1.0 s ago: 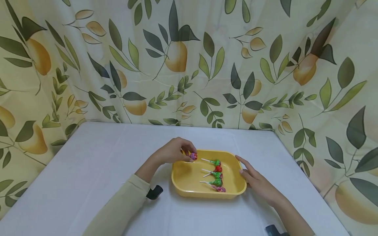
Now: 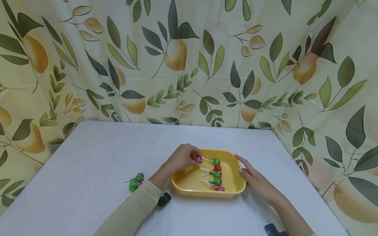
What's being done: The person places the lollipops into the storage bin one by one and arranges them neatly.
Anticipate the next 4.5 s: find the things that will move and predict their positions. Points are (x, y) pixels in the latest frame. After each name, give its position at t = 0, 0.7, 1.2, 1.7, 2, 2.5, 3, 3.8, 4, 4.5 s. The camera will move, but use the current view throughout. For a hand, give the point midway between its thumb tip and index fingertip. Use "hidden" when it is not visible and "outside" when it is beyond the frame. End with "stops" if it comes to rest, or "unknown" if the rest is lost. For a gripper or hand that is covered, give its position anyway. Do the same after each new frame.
left hand: (207, 162) (205, 161) (206, 161) (205, 161) (205, 161) (206, 161) (206, 159) (201, 159) (199, 159) (193, 158)

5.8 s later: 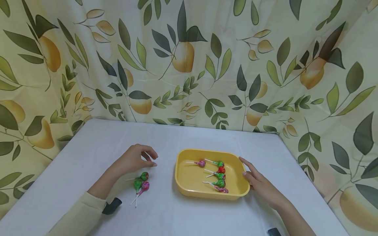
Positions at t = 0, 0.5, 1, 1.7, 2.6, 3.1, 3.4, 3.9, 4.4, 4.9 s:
green and pink lollipop: (144, 176) (144, 176) (144, 176) (144, 175) (160, 158) (175, 154) (187, 155) (196, 157) (202, 162) (203, 166)
left hand: (163, 162) (153, 167) (152, 176) (152, 177) (167, 161) (183, 156) (194, 158) (203, 160) (209, 164) (212, 167)

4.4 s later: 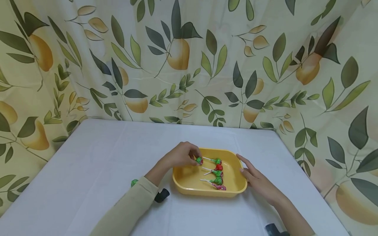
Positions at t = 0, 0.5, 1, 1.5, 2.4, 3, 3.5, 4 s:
left hand: (206, 162) (209, 165) (207, 167) (206, 168) (207, 165) (197, 164) (186, 162) (168, 163)

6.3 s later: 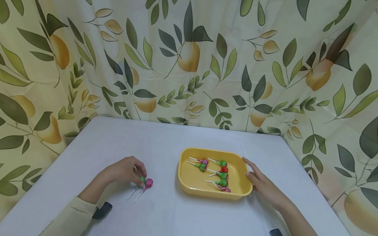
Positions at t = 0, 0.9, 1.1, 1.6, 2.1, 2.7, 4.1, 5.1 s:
green lollipop: (142, 180) (144, 173) (146, 171) (154, 165) (165, 162) (176, 160) (202, 168) (203, 173)
left hand: (151, 182) (152, 176) (154, 174) (162, 168) (173, 165) (184, 163) (210, 170) (211, 175)

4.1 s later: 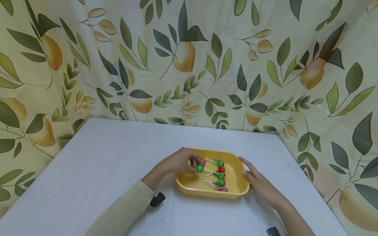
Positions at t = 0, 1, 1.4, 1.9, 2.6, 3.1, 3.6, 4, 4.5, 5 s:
left hand: (207, 170) (208, 175) (207, 175) (207, 173) (203, 170) (194, 170) (181, 171) (169, 175) (157, 180) (154, 185)

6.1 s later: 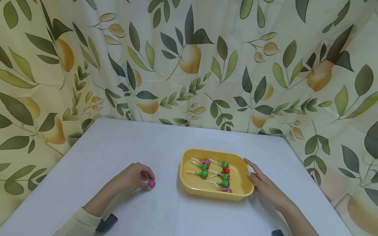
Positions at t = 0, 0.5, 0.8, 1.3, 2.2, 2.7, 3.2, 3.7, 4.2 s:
pink lollipop: (151, 184) (154, 177) (161, 172) (176, 164) (194, 165) (203, 168) (207, 177) (205, 179) (204, 180)
left hand: (159, 185) (162, 179) (169, 174) (184, 166) (202, 166) (211, 170) (214, 178) (212, 181) (212, 181)

